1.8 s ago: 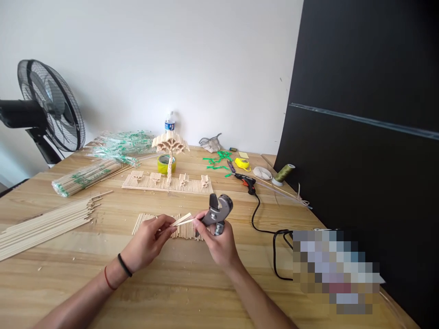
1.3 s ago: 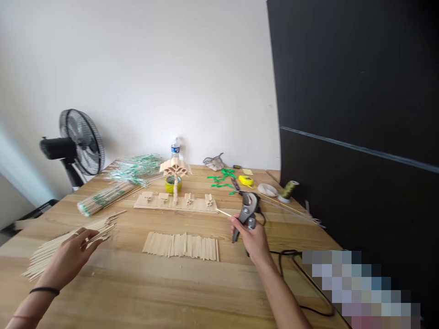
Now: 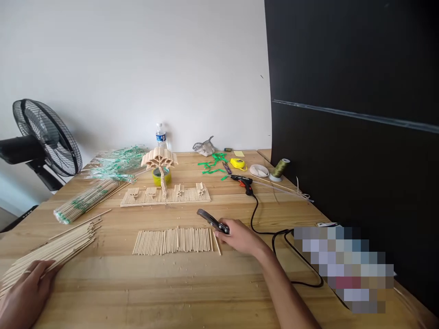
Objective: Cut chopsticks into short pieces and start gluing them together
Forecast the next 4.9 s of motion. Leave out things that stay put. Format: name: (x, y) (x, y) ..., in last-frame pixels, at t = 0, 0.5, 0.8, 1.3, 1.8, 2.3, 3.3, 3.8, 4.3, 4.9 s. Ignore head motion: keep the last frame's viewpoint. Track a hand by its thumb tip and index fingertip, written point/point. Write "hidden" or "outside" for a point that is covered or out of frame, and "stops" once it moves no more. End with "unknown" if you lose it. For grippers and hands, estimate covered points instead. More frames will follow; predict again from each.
grey pruning shears: (214, 222) (195, 224) (175, 224) (178, 209) (206, 202) (206, 204) (170, 227) (170, 224) (171, 224) (171, 220)
chopstick measuring jig with end blocks: hidden hidden (98, 223) (139, 234) (145, 238) (146, 236) (130, 240) (132, 241) (133, 242) (137, 237)
wooden chopstick: hidden hidden (112, 218) (161, 224) (177, 217) (178, 217) (181, 213) (178, 207) (179, 208) (174, 206)
right hand: (216, 231)/(218, 234) (194, 240)/(194, 231) (178, 243)/(178, 230) (162, 215)/(169, 219) (187, 206)/(193, 206) (186, 206)/(192, 207) (177, 229)/(169, 220) (173, 226)/(172, 230) (175, 225)/(173, 231) (179, 225)/(177, 228)

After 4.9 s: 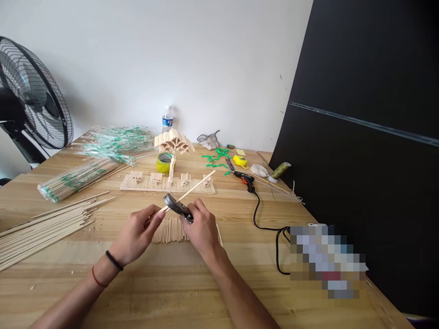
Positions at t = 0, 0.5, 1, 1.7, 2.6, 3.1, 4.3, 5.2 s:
grey pruning shears: (178, 207) (172, 215) (159, 226) (186, 208) (207, 200) (206, 201) (208, 200) (179, 214)
chopstick measuring jig with end blocks: (148, 222) (118, 212) (118, 212) (118, 212) (124, 212) (145, 224) (145, 223) (143, 227)
wooden chopstick: (185, 194) (176, 199) (165, 199) (164, 190) (186, 210) (178, 210) (178, 204) (184, 207)
left hand: (165, 212)/(160, 225) (146, 197)/(154, 199) (162, 208)/(161, 219) (160, 208)/(160, 219) (137, 206)/(136, 207) (165, 218)/(165, 220) (163, 214)/(162, 221) (161, 219)/(162, 225)
right hand: (186, 214)/(185, 216) (179, 221)/(180, 221) (167, 233)/(169, 229) (174, 216)/(173, 215) (190, 201)/(190, 208) (187, 204)/(189, 206) (192, 203)/(190, 206) (184, 217)/(180, 208)

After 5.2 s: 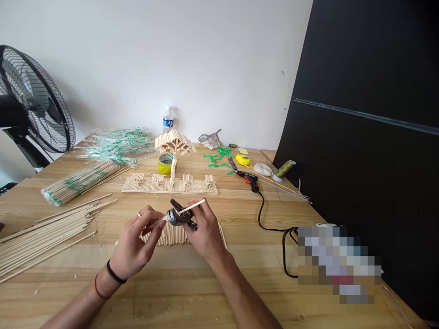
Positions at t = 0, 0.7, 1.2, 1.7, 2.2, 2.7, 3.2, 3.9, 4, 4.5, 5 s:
grey pruning shears: (180, 216) (179, 212) (162, 228) (165, 228) (197, 207) (201, 201) (196, 201) (192, 204) (190, 204) stops
chopstick measuring jig with end blocks: (144, 230) (124, 214) (117, 213) stops
wooden chopstick: (185, 209) (174, 209) (163, 212) (146, 203) (176, 224) hidden hidden hidden hidden hidden hidden
left hand: (162, 222)/(164, 228) (143, 202)/(142, 205) (166, 215)/(163, 223) (149, 205)/(149, 220) (167, 222)/(171, 226) (159, 214)/(159, 213) (158, 227)/(163, 219) (155, 224)/(161, 218) (155, 224)/(161, 218) (166, 228)/(164, 217) (171, 234)/(171, 221)
right hand: (186, 219)/(182, 210) (184, 220)/(184, 219) (172, 235)/(170, 229) (176, 233)/(172, 230) (180, 214)/(182, 219) (186, 206)/(188, 208) (182, 210)/(190, 211) (180, 213)/(190, 216) (179, 214)/(190, 218) (178, 216)/(184, 218) (178, 215)/(184, 218)

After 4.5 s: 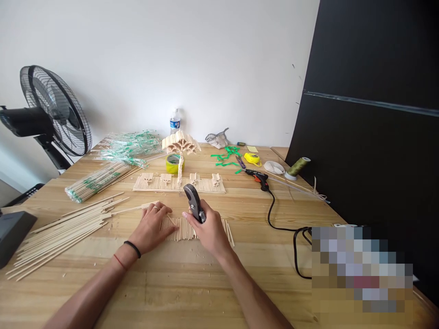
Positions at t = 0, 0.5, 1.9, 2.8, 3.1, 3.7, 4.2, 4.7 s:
grey pruning shears: (195, 203) (195, 203) (195, 204) (196, 202) (192, 206) (186, 211) stops
left hand: (175, 224)/(172, 214) (179, 230)/(179, 218) (177, 232)/(183, 216) (177, 237)/(185, 225) (178, 237)/(184, 225) (178, 237)/(182, 225) (181, 237)/(188, 228) (179, 232)/(188, 227)
right hand: (185, 212)/(191, 214) (185, 212)/(191, 214) (186, 212)/(191, 214) (188, 211)/(192, 212) (192, 215)/(193, 212) (190, 224)/(188, 220) stops

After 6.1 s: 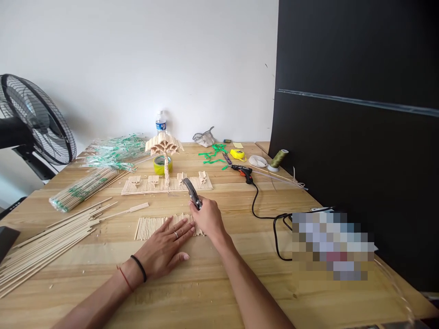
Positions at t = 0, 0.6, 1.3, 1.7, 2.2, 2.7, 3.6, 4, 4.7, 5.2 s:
grey pruning shears: (193, 193) (195, 199) (199, 201) (205, 196) (194, 195) (220, 215) (193, 224) (215, 196) (217, 198) (228, 194)
chopstick measuring jig with end blocks: (119, 214) (119, 214) (119, 214) (119, 214) (119, 214) (119, 214) (119, 214) (124, 213) (150, 221) (145, 225)
wooden chopstick: (51, 261) (51, 261) (51, 261) (51, 261) (51, 261) (59, 256) (168, 239) (182, 206) (185, 210) (187, 208)
left hand: (189, 257)/(199, 228) (190, 259)/(198, 229) (191, 261)/(199, 232) (191, 260)/(199, 232) (127, 198)/(131, 200) (59, 245)/(63, 250) (162, 241)/(165, 251) (138, 206)/(135, 210) (158, 219)/(164, 219) (157, 221)/(165, 222)
right hand: (191, 202)/(190, 205) (199, 214)/(196, 213) (200, 218)/(202, 215) (202, 203)/(204, 208) (188, 198)/(192, 209) (210, 219)/(217, 231) (170, 233)/(171, 238) (198, 198)/(200, 201) (201, 201)/(201, 204) (209, 198)/(212, 199)

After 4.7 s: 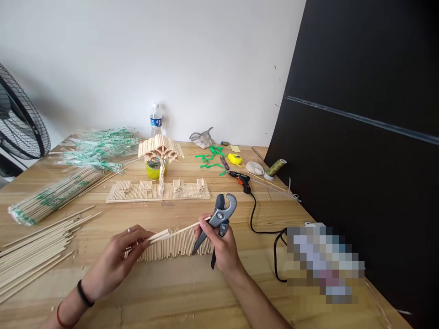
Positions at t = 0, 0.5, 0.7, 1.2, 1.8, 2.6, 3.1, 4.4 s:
grey pruning shears: (219, 218) (233, 216) (231, 218) (232, 220) (226, 230) (187, 263) (186, 257) (182, 259)
chopstick measuring jig with end blocks: (139, 244) (133, 250) (136, 251) (133, 250) (125, 247) (144, 268) (139, 270) (103, 244)
wooden chopstick: (182, 230) (183, 229) (182, 231) (182, 231) (176, 220) (212, 250) (209, 246) (195, 237)
left hand: (149, 241)/(156, 239) (147, 243)/(158, 243) (148, 245)/(159, 243) (149, 243)/(152, 247) (142, 238)/(143, 245) (152, 268)/(164, 263) (153, 267)/(164, 262) (163, 274)/(160, 284)
right hand: (201, 220)/(199, 223) (211, 219)/(212, 218) (210, 219)/(211, 219) (210, 221)/(209, 220) (208, 223)/(205, 220) (188, 247)/(179, 241) (187, 247)/(182, 248) (194, 254)/(183, 253)

